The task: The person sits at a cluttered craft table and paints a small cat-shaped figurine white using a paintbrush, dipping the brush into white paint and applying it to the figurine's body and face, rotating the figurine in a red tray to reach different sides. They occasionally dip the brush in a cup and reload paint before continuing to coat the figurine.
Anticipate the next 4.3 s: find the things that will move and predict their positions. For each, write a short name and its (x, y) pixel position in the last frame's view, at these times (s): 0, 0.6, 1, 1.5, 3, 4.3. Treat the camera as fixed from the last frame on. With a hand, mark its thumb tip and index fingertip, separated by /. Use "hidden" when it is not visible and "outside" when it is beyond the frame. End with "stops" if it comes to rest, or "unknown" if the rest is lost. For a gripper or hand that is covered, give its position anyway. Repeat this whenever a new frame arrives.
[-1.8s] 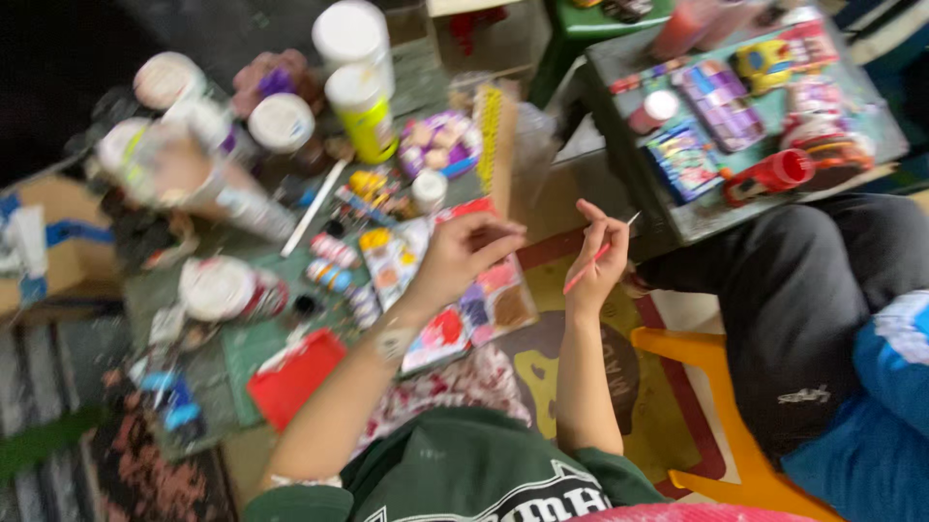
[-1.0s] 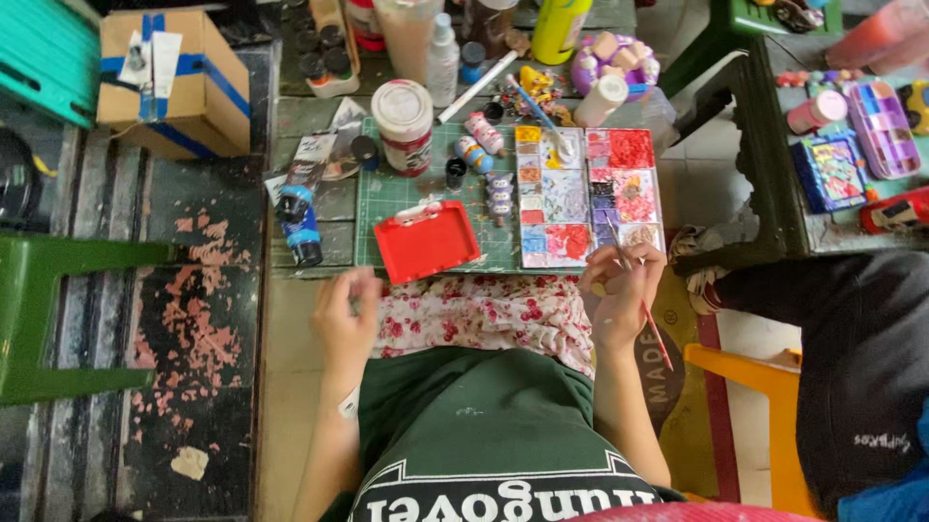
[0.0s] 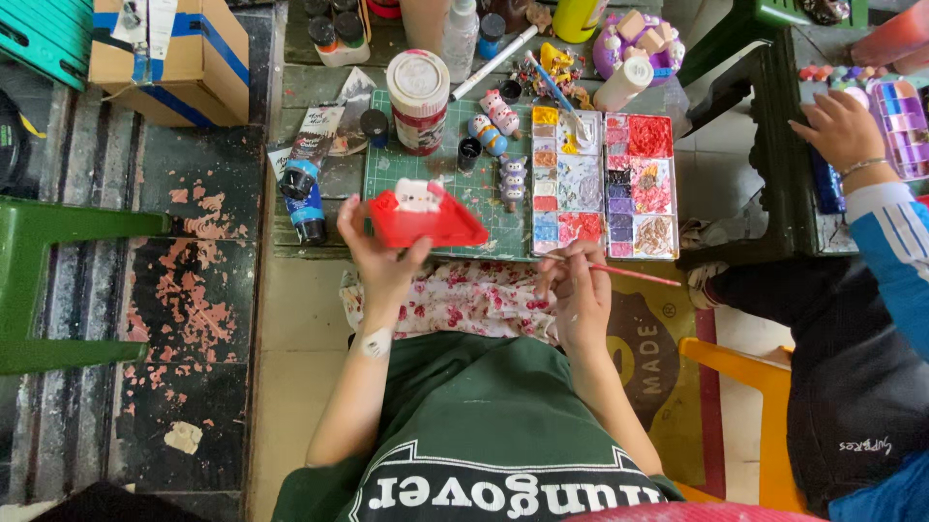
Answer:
red tray-shaped stand with white cat figure: (425, 219) (475, 281) (477, 295) (476, 303) (510, 307) (509, 306)
thin red paintbrush: (610, 270) (593, 265) (600, 260) (613, 287) (637, 283) (632, 284)
left hand: (425, 242)/(362, 199) (488, 333)/(423, 255) (499, 356)/(458, 266) (516, 361)/(476, 261) (430, 291)/(473, 241) (434, 290)/(473, 240)
right hand: (579, 255)/(571, 255) (558, 254)/(556, 260) (559, 256)/(555, 262) (544, 271)/(561, 267) (557, 266)/(574, 266) (552, 264)/(567, 262)

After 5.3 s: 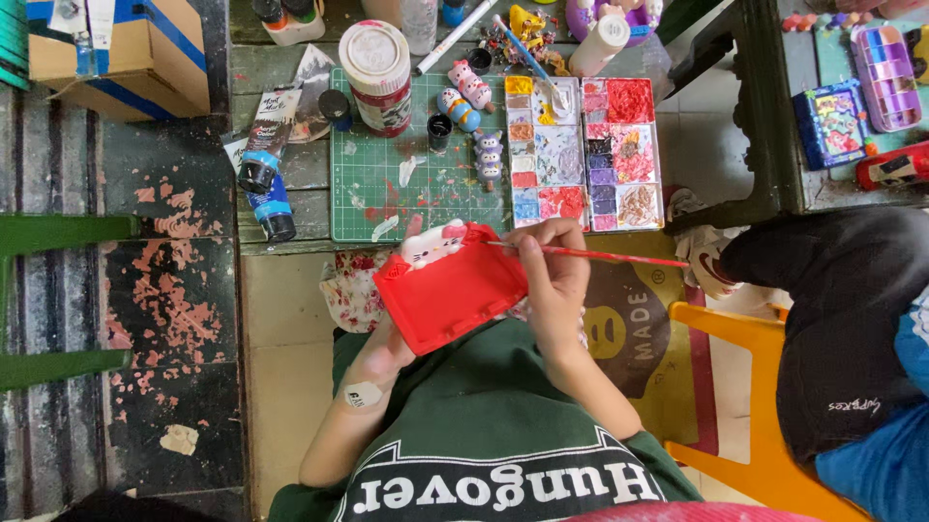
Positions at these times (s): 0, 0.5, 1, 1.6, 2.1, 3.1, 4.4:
red tray-shaped stand with white cat figure: (451, 286) (426, 271) (426, 271) (395, 272) (347, 273) (433, 279) (469, 287)
thin red paintbrush: (588, 254) (558, 255) (601, 258) (629, 257) (618, 258) (566, 266) (627, 281)
left hand: (367, 364)/(419, 219) (434, 330)/(391, 226) (381, 310)/(413, 255) (346, 286)/(390, 236) (285, 312)/(338, 233) (394, 344)/(418, 248) (381, 293)/(473, 259)
right hand: (525, 241)/(535, 242) (503, 239)/(514, 240) (557, 237)/(565, 238) (597, 239)/(602, 243) (569, 248)/(563, 245) (539, 266)/(534, 264) (591, 261)/(580, 263)

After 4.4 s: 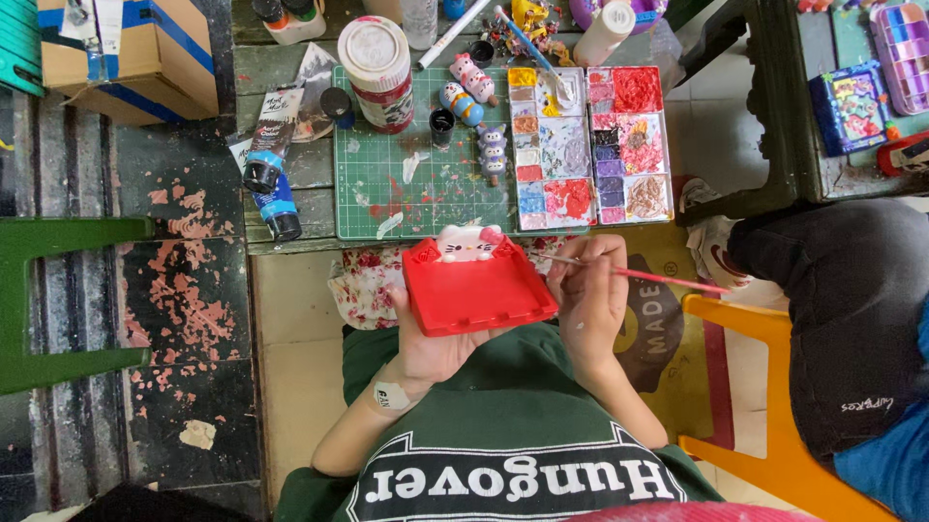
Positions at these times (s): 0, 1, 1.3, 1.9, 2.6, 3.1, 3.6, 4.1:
red tray-shaped stand with white cat figure: (476, 283) (480, 298) (479, 302) (477, 304) (479, 299) (423, 247) (417, 241) (416, 240)
thin red paintbrush: (639, 274) (617, 265) (615, 267) (607, 264) (613, 263) (615, 260) (590, 265) (609, 257)
left hand: (388, 290)/(481, 254) (409, 320)/(457, 232) (412, 330)/(452, 232) (414, 335)/(451, 233) (405, 324)/(443, 235) (344, 253)/(410, 206) (344, 248)/(399, 211) (329, 247)/(380, 222)
right hand: (601, 254)/(590, 257) (543, 257)/(555, 254) (542, 257)/(554, 254) (536, 255)/(549, 253) (545, 254)/(556, 252) (567, 240)/(575, 234) (541, 243)/(540, 234) (570, 226)/(561, 214)

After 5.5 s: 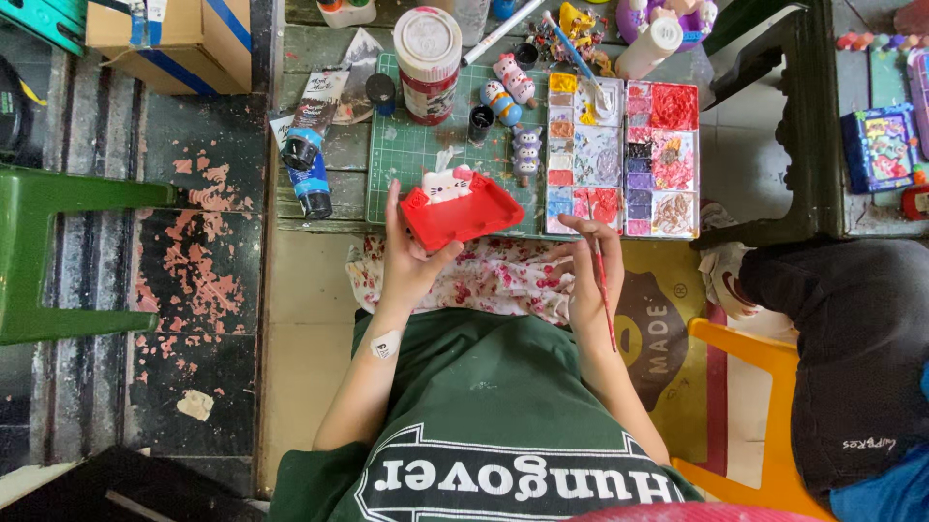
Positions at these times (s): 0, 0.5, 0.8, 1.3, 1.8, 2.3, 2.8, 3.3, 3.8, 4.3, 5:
red tray-shaped stand with white cat figure: (460, 209) (461, 212) (459, 212) (448, 223) (457, 206) stops
thin red paintbrush: (602, 283) (602, 281) (583, 290) (544, 281) (569, 277) (510, 245) (605, 258) (643, 242) (650, 232) (644, 227) (639, 230)
left hand: (458, 245)/(397, 182) (462, 247)/(399, 182) (463, 251)/(401, 180) (456, 264)/(371, 201) (457, 276)/(385, 189) (495, 282)/(490, 286) (459, 263)/(452, 256) (375, 233)/(376, 226) (391, 241)/(376, 222) (368, 232)/(379, 233) (387, 245)/(384, 246)
right hand: (581, 241)/(581, 226) (577, 246)/(579, 230) (566, 253)/(570, 233) (512, 261)/(526, 229) (558, 239)/(556, 217) (500, 243)/(509, 205) (590, 234)/(579, 220) (637, 233)/(628, 209) (646, 232)/(638, 209) (638, 232)/(632, 212) (635, 237)/(629, 216)

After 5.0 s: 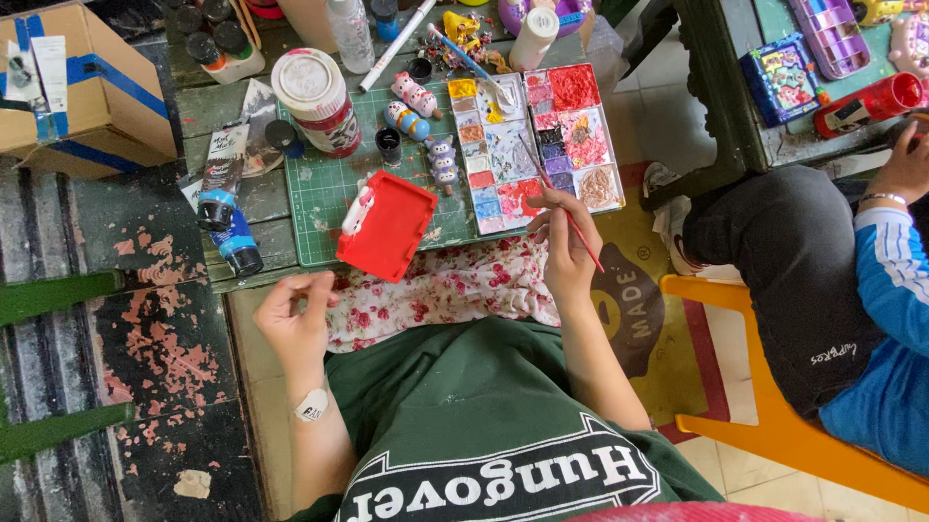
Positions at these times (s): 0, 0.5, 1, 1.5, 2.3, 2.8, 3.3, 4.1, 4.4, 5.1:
red tray-shaped stand with white cat figure: (386, 225) (386, 225) (386, 225) (376, 224) (422, 260) (464, 283) (470, 294) stops
thin red paintbrush: (560, 203) (633, 139) (619, 169) (543, 195) (492, 222) (536, 206) (578, 267) (560, 291) stops
left hand: (327, 273)/(325, 276) (327, 261)/(322, 280) (397, 289)/(312, 238) (390, 266)/(295, 235) (272, 325)/(343, 226) (390, 265)/(446, 251) (385, 275)/(440, 251) (383, 295)/(432, 261) stops
right hand: (558, 211)/(548, 192) (648, 133)/(621, 131) (615, 165)/(611, 148) (534, 196)/(525, 182) (481, 254)/(487, 237) (541, 238)/(526, 219) (600, 276)/(581, 266) (516, 285)/(534, 278) (520, 277)/(536, 274) (512, 280)/(530, 275)

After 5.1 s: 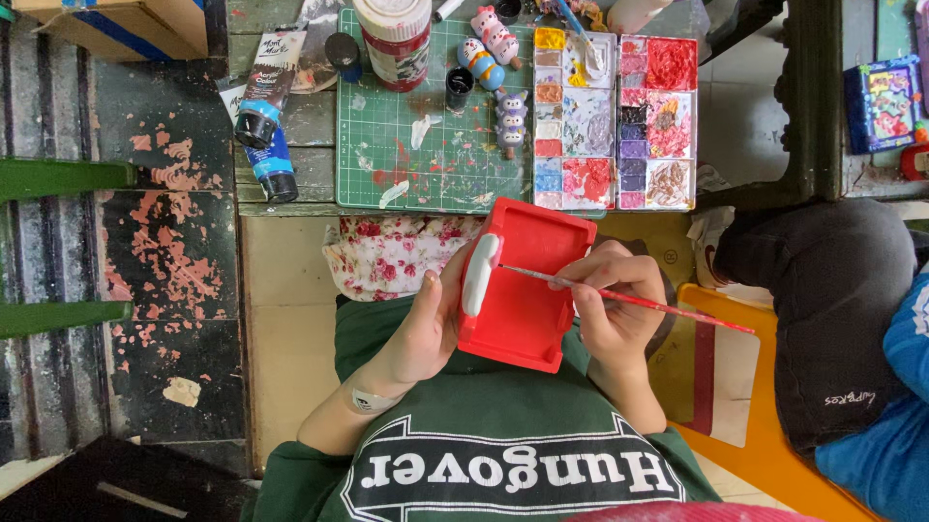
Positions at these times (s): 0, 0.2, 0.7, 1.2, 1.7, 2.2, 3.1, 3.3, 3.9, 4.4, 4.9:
thin red paintbrush: (627, 299) (629, 297) (626, 294) (626, 296) (625, 298) (620, 301) (621, 300) (619, 299) (618, 298) (661, 282) (673, 278)
left hand: (430, 271)/(486, 239) (429, 269)/(486, 238) (427, 265)/(486, 234) (424, 268)/(485, 237) (422, 264)/(486, 235) (424, 266)/(487, 237) (423, 269)/(488, 239) (423, 268)/(485, 239) (423, 267)/(483, 238) (404, 224)/(498, 231) (405, 213)/(500, 223)
right hand: (578, 278)/(599, 276) (577, 275)/(598, 275) (577, 274)/(597, 273) (575, 276)/(596, 275) (575, 279)/(596, 277) (572, 280)/(589, 280) (572, 281)/(591, 280) (571, 279)/(589, 281) (568, 278)/(587, 279) (652, 265)/(654, 265) (667, 268)/(659, 263)

